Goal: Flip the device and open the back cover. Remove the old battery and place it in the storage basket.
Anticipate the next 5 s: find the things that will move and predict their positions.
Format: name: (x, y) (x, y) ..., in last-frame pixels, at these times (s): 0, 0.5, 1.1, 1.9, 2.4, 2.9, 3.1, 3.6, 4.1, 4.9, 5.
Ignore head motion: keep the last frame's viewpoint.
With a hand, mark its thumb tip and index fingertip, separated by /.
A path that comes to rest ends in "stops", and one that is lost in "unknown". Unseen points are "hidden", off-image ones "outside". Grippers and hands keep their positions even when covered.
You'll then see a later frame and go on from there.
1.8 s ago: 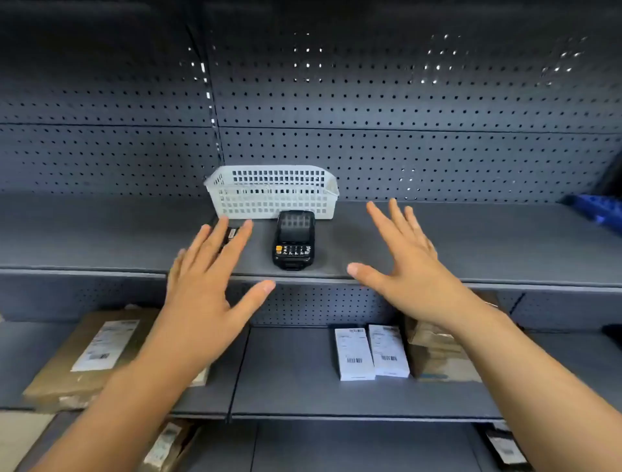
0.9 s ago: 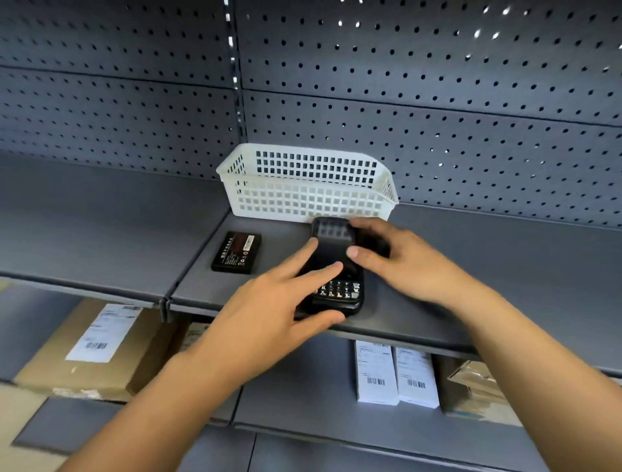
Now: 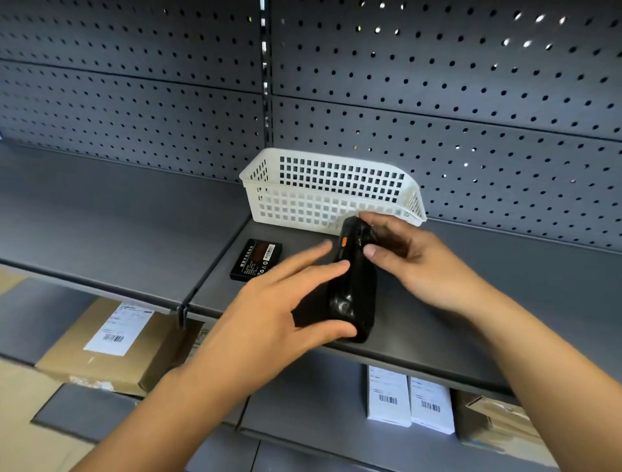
black handheld scanner: (354, 278) (348, 287) (342, 291) stops
black back cover: (363, 284) (352, 290) (355, 291) (355, 291) (355, 291) (354, 291) (348, 288) (350, 275) (455, 316) (467, 327) (398, 304)
left hand: (354, 330)/(349, 259) (345, 342)/(329, 290) (338, 254)/(340, 250) (342, 249)/(336, 252) (358, 340)/(358, 285) (351, 339)/(350, 284) (350, 339)/(349, 281) (355, 339)/(349, 270) (426, 355)/(418, 321) (464, 358)/(441, 330) (461, 323)/(447, 300)
right hand: (366, 251)/(358, 214) (364, 255)/(355, 233) (377, 264)/(374, 250) (370, 254)/(377, 256) (364, 265)/(352, 250) (359, 258)/(353, 260) (362, 262)/(352, 254) (373, 256)/(372, 238) (465, 294)/(458, 281) (467, 306)/(457, 293) (464, 289)/(457, 273)

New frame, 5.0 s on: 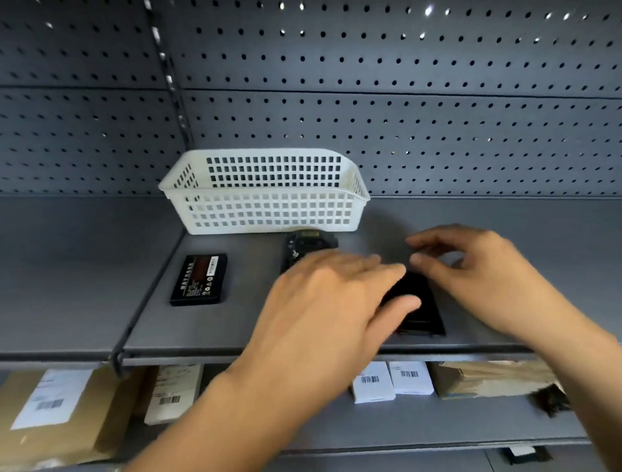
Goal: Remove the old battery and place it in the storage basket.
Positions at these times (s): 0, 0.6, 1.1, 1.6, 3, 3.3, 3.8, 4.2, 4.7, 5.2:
black labeled battery: (304, 284) (302, 288) (302, 287) (302, 287) (304, 287) (303, 285) (304, 271) (303, 243) (277, 120) (270, 188)
left hand: (414, 296)/(398, 276) (293, 316)/(293, 282) (291, 313)/(295, 278) (288, 314)/(298, 279) (285, 311)/(298, 276) (280, 315)/(295, 286) (280, 285)/(293, 265) (286, 265)/(290, 230) (262, 140)/(265, 119) (262, 177)/(265, 172)
right hand: (411, 259)/(402, 245) (312, 317)/(303, 285) (317, 319)/(311, 300) (332, 312)/(311, 299) (321, 312)/(304, 270) (325, 310)/(310, 293) (320, 296)/(311, 273) (320, 276)/(308, 256) (286, 151)/(282, 102) (278, 188)/(273, 180)

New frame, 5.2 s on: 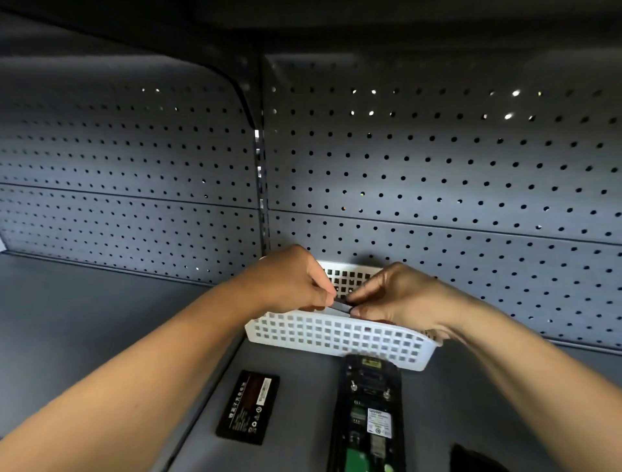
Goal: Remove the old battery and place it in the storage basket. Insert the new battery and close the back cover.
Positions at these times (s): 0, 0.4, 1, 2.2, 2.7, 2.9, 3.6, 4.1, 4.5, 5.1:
black back cover: (474, 461) (474, 461) (474, 461) (474, 461) (474, 461) (474, 461) (474, 461) (474, 461) outside (455, 450)
black labeled battery: (339, 307) (338, 312) (334, 330) stops
black labeled battery: (248, 406) (248, 406) (248, 406) (339, 428) (365, 436) (366, 434) (365, 435) (368, 449) stops
left hand: (334, 302)/(338, 295) (330, 306)/(327, 319) (260, 346)/(265, 331) (320, 470)/(321, 417) outside/(361, 436) outside/(365, 434) outside/(368, 442) (357, 465)/(366, 419) outside outside/(451, 459)
right hand: (349, 315)/(343, 302) (349, 305)/(355, 323) (326, 323)/(312, 298) outside/(347, 425) outside/(372, 433) outside/(372, 432) outside/(371, 439) (494, 451)/(472, 399) outside outside/(471, 443)

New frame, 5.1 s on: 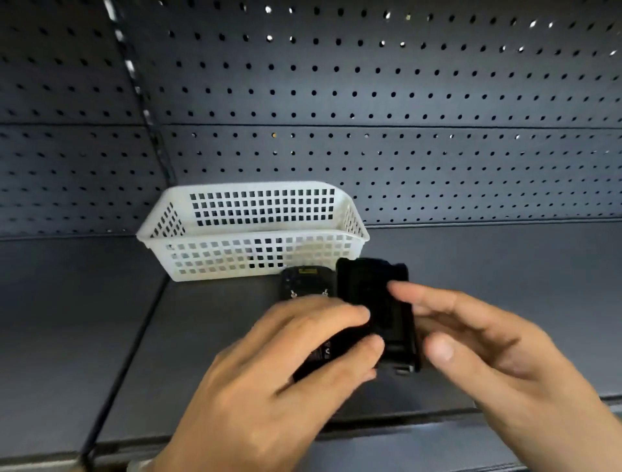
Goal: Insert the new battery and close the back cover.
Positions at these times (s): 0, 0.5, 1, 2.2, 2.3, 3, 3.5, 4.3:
black back cover: (379, 313) (287, 239) (303, 295) (305, 329) stops
left hand: (377, 364)/(376, 320) (242, 261)/(249, 224) (275, 312)/(272, 275) (281, 350)/(282, 282) (285, 351)/(297, 302) (293, 305)/(296, 285) (291, 306)/(292, 294) (290, 303)/(288, 293)
right hand: (442, 367)/(391, 301) (313, 260)/(304, 222) (320, 314)/(315, 279) (322, 351)/(327, 323) (322, 352)/(321, 319) (321, 308)/(314, 286) (321, 308)/(322, 293) (322, 307)/(323, 295)

